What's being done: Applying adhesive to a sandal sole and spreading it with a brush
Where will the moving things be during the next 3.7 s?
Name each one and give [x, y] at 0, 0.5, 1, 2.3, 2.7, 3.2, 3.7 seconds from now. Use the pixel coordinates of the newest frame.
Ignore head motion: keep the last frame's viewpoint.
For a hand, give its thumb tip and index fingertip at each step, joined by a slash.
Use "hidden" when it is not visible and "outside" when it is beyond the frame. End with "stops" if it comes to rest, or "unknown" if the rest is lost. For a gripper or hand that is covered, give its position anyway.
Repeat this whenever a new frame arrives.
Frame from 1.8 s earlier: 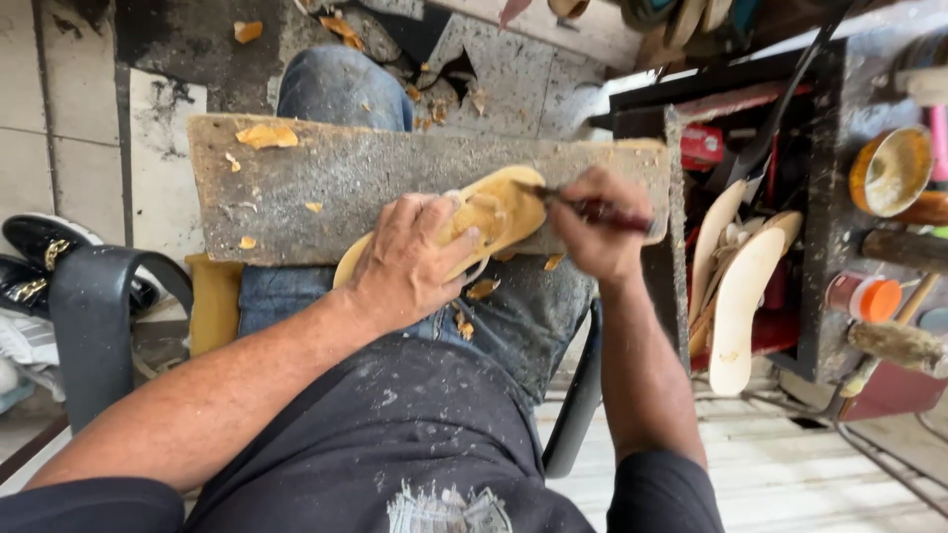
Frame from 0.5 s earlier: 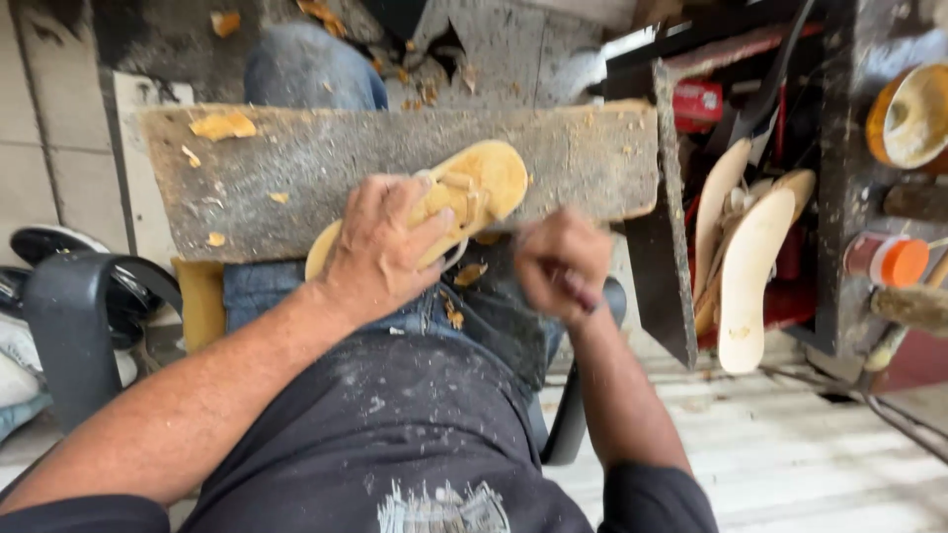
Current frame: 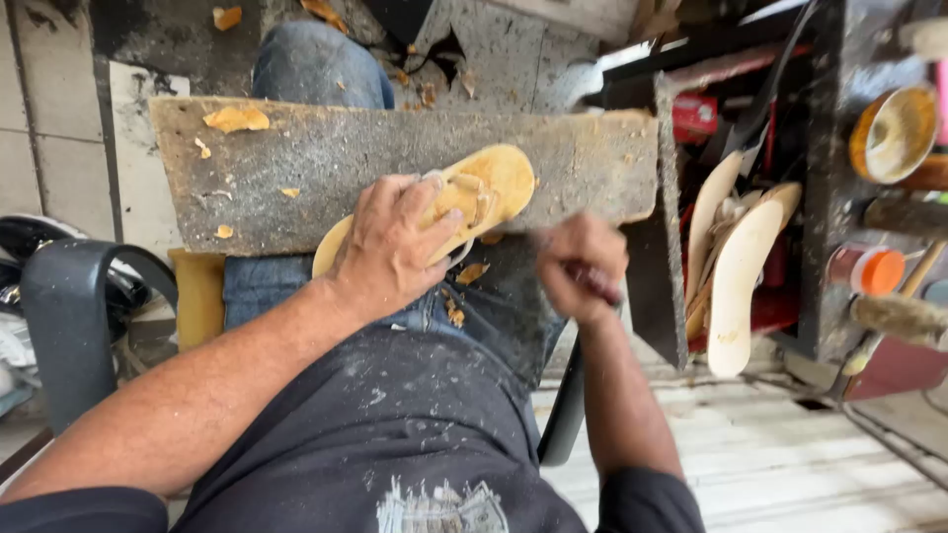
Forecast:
glue brush with dark red handle: [578, 269] [572, 232] [533, 248] [518, 222] [497, 253] [531, 254] [578, 258]
left hand: [441, 257]/[452, 219] [444, 257]/[453, 219] [441, 249]/[448, 218] [443, 251]/[417, 226] [426, 264]/[404, 241] [422, 263]/[403, 236] [424, 266]/[409, 235]
right hand: [552, 235]/[555, 243] [546, 225]/[551, 240] [524, 200]/[520, 214] [478, 210]/[480, 224] [459, 235]/[456, 250] [499, 240]/[498, 256] [533, 230]/[536, 247]

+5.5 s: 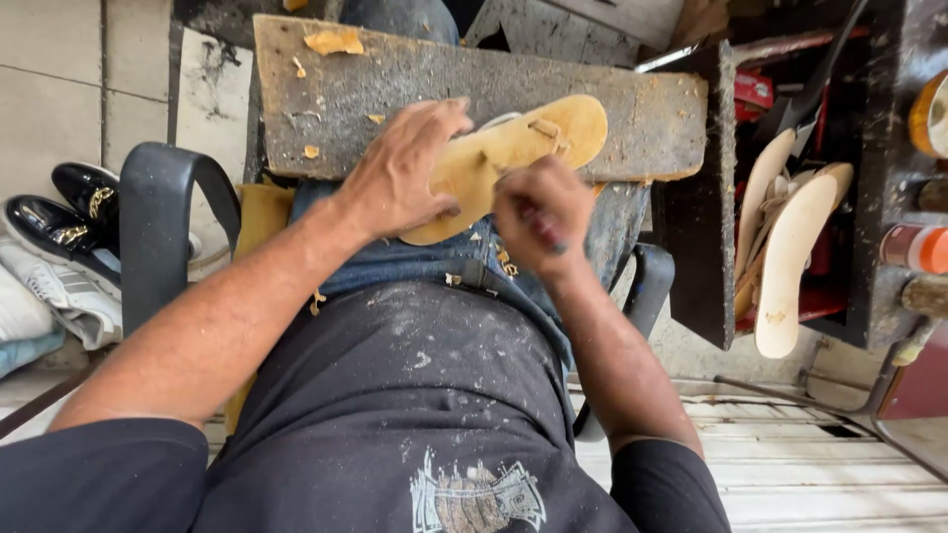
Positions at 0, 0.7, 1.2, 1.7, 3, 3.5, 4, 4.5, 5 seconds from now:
tan sandal with white straps: [489, 166] [478, 167] [493, 176] [503, 164] [505, 160] [484, 169] [474, 193] [535, 207] [567, 230]
glue brush with dark red handle: [530, 212] [507, 203] [648, 125] [667, 111] [642, 179] [611, 209] [593, 237] [664, 236] [738, 201]
left hand: [460, 204]/[470, 122] [449, 199]/[433, 100] [467, 197]/[469, 150] [470, 203]/[472, 146] [475, 233]/[471, 142] [436, 256]/[452, 141] [455, 167]/[451, 47] [539, 79]/[599, 98] [538, 155]/[622, 164]
right hand: [538, 154]/[537, 186] [477, 164]/[474, 176] [604, 102]/[606, 101] [623, 98]/[631, 87] [613, 159]/[616, 164] [559, 207]/[568, 213] [546, 207]/[569, 211] [574, 206]/[589, 226] [687, 140]/[700, 159]

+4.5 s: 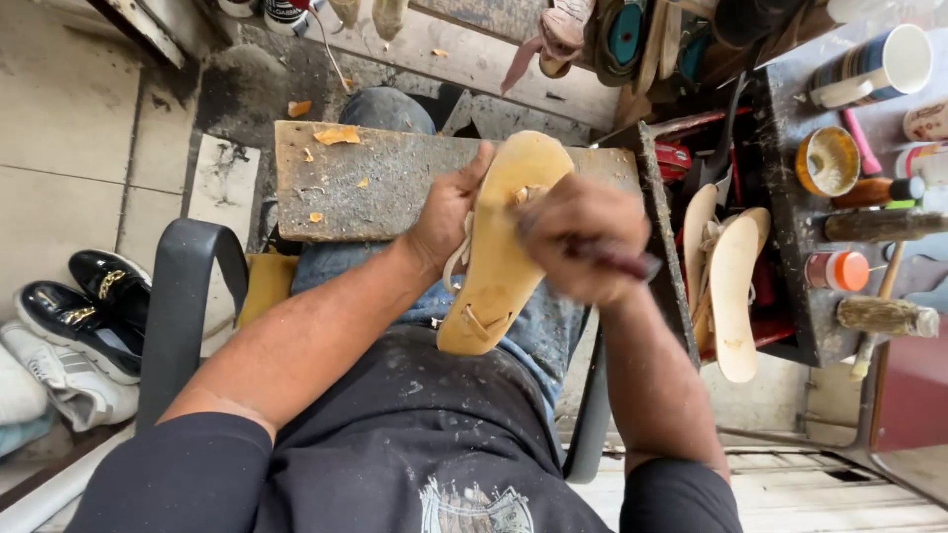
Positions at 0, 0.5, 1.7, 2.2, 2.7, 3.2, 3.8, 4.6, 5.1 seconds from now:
tan sandal with white straps: [501, 249] [521, 254] [516, 255] [517, 262] [518, 264] [514, 259] [511, 260] [524, 261] [458, 186]
glue brush with dark red handle: [592, 250] [644, 222] [577, 336] [639, 257] [626, 287] [579, 302] [556, 324] [644, 238] [619, 222]
left hand: [493, 151]/[541, 162] [492, 198]/[558, 203] [530, 209]/[536, 209] [550, 217]/[550, 222] [555, 213]/[549, 221] [534, 212]/[541, 217] [530, 208]/[538, 207] [558, 257]/[563, 216] [505, 200]/[513, 172]
right hand: [523, 234]/[536, 247] [601, 182]/[610, 193] [549, 330]/[555, 338] [581, 265]/[595, 275] [548, 320]/[557, 326] [534, 305]/[533, 318] [515, 305]/[519, 328] [624, 202]/[638, 212] [580, 208]/[588, 204]

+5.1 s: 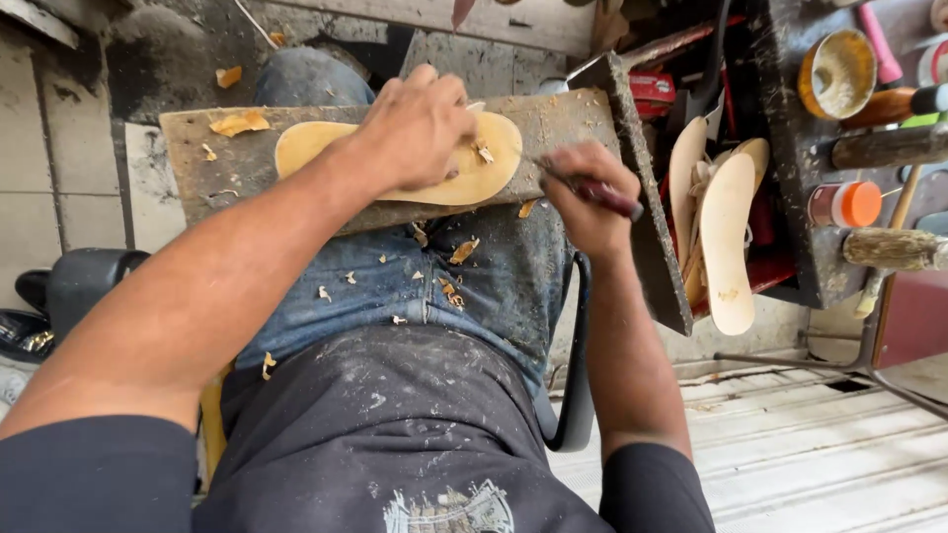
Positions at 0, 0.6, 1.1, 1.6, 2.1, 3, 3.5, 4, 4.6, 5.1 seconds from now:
tan sandal with white straps: [400, 160] [403, 153] [414, 167] [399, 185] [408, 177] [444, 247] [439, 192] [433, 164] [459, 162] [453, 162]
glue brush with dark red handle: [590, 187] [593, 190] [583, 173] [503, 171] [409, 244] [644, 185] [608, 132] [654, 181] [685, 44] [699, 67]
left hand: [457, 170]/[463, 134] [471, 192]/[460, 144] [463, 209]/[463, 146] [381, 239]/[358, 143] [358, 238]/[321, 176] [421, 24]/[537, 65] outside/[556, 37] outside/[526, 1] [538, 75]/[567, 35] [516, 102]/[543, 40]
right hand: [543, 172]/[551, 168] [532, 191]/[540, 199] [527, 152]/[529, 155] [461, 147]/[464, 144] [392, 193]/[380, 199] [567, 93]/[595, 117] [515, 80]/[531, 104] [562, 112]/[576, 148] outside [645, 25]/[656, 16]

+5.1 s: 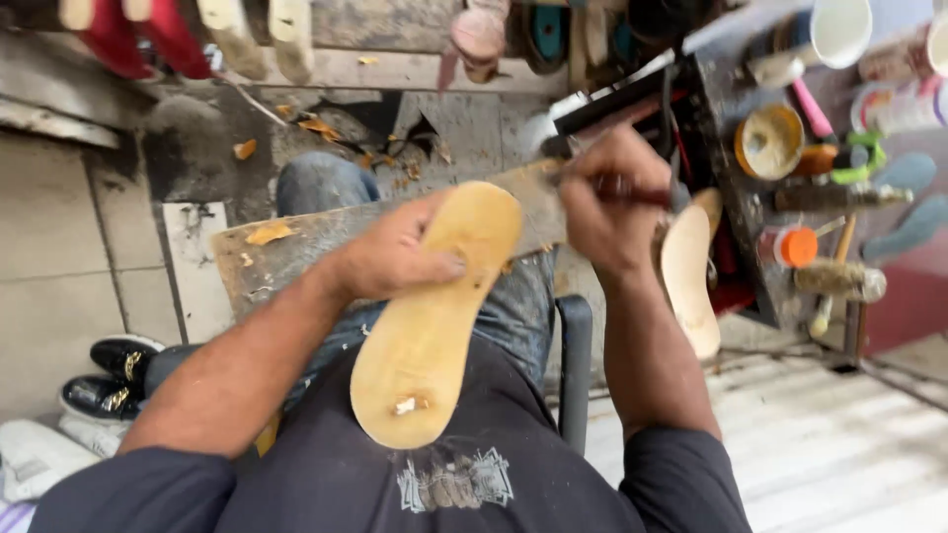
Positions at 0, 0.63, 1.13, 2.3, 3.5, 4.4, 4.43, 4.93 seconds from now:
tan sandal with white straps: [432, 314] [432, 200] [397, 278] [426, 284] [440, 293] [435, 267] stops
glue brush with dark red handle: [622, 188] [508, 342] stops
pink brush with black bristles: [810, 108] [810, 108] [802, 86] hidden [556, 251] [545, 261] [538, 288] [519, 245]
left hand: [472, 270]/[490, 214] [391, 172]/[380, 128] [344, 284]/[345, 280] [381, 281]/[415, 268] [401, 298]/[427, 274] [413, 263]/[434, 248] stops
right hand: [573, 169]/[578, 168] [676, 252]/[680, 235] [820, 99]/[811, 100] unknown

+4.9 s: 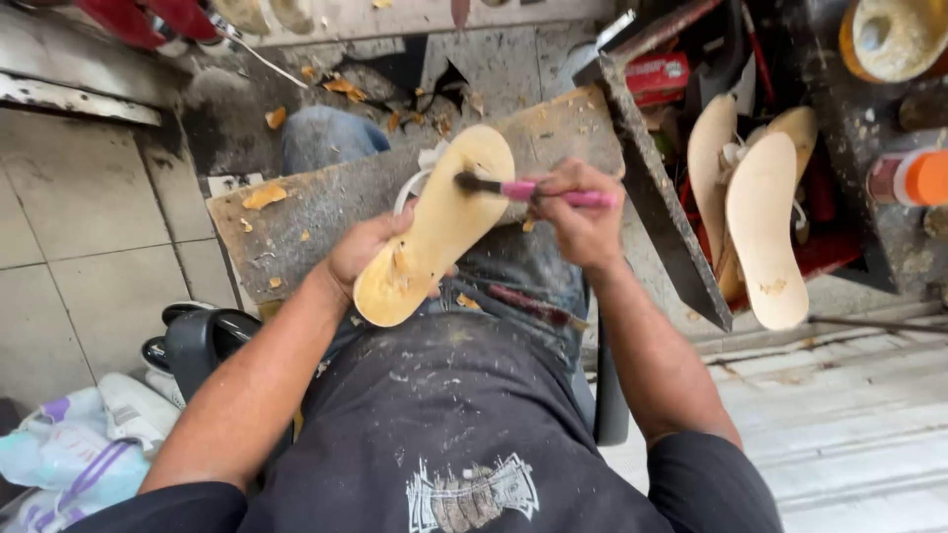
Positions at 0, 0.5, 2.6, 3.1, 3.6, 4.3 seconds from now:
tan sandal with white straps: [440, 227] [455, 148] [492, 62] [494, 79] [521, 141] [487, 207]
pink brush with black bristles: [533, 191] [503, 245] [589, 248] [567, 246] [653, 155] [577, 245]
left hand: [417, 211]/[441, 201] [418, 172]/[451, 156] [427, 57]/[509, 39] [428, 70]/[503, 58] [466, 135]/[539, 136] [459, 256]/[490, 178]
right hand: [543, 178]/[559, 187] [514, 242]/[522, 250] [617, 269]/[587, 275] [634, 265]/[603, 260] [698, 170]/[618, 215] [570, 251]/[588, 252]

